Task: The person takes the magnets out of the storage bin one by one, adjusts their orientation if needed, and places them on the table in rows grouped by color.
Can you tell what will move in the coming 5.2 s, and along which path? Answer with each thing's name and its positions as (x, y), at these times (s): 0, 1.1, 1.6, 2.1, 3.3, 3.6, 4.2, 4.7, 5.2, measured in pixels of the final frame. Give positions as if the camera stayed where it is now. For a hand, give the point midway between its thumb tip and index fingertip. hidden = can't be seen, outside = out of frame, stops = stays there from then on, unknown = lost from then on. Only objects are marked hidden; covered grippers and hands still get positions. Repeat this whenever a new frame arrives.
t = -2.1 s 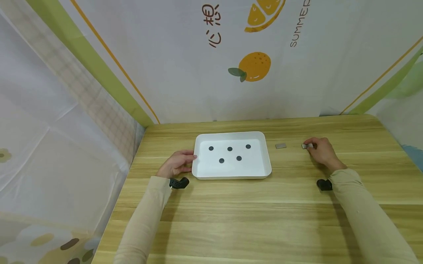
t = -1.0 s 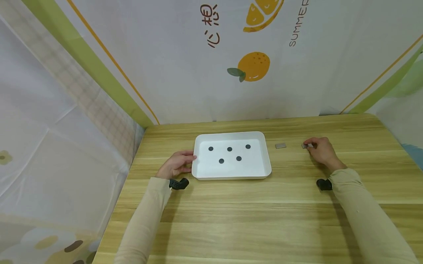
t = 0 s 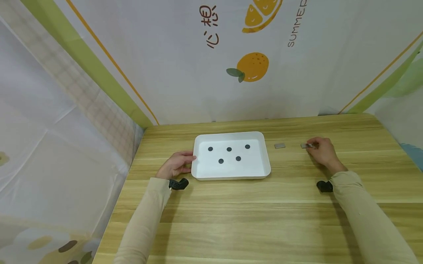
right hand: (305, 146) (284, 134) (262, 137) (244, 145) (234, 159) stops

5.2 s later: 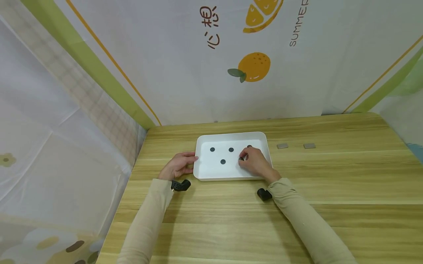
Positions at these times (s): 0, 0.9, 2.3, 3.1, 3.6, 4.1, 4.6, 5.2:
dark round magnet: (242, 158) (241, 156) (241, 156) (244, 152) (248, 151) (252, 150) (258, 148) (266, 147)
right hand: (238, 161) (236, 158) (236, 158) (239, 153) (243, 152) (248, 151) (253, 149) (261, 148)

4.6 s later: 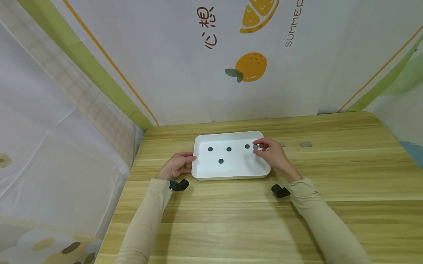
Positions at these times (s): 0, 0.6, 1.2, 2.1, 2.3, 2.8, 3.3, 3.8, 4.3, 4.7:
dark round magnet: (256, 147) (263, 146) (272, 145) (274, 151) (274, 152) (273, 153) (273, 154) stops
right hand: (251, 148) (258, 147) (268, 144) (270, 151) (270, 152) (269, 155) (269, 155) (269, 155) stops

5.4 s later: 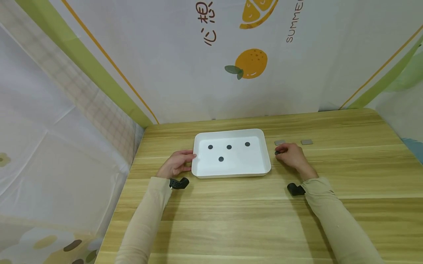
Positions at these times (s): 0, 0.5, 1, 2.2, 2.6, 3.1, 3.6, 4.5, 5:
dark round magnet: (221, 159) (221, 159) (221, 159) (221, 159) (221, 159) (222, 159) (223, 160) (227, 153) (228, 153)
right hand: (273, 153) (274, 148) (255, 140) (219, 160) (219, 160) (219, 161) (220, 162) (222, 155) (223, 155)

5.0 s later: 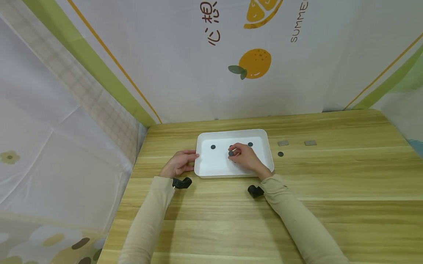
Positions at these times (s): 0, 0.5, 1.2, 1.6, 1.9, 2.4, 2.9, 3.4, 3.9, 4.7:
dark round magnet: (231, 153) (232, 153) (234, 153) (236, 152) (238, 152) (244, 149) (253, 147) (261, 145) (272, 142) (285, 142)
right hand: (226, 155) (227, 154) (230, 155) (232, 154) (234, 154) (240, 152) (248, 149) (257, 146) (267, 143) (281, 142)

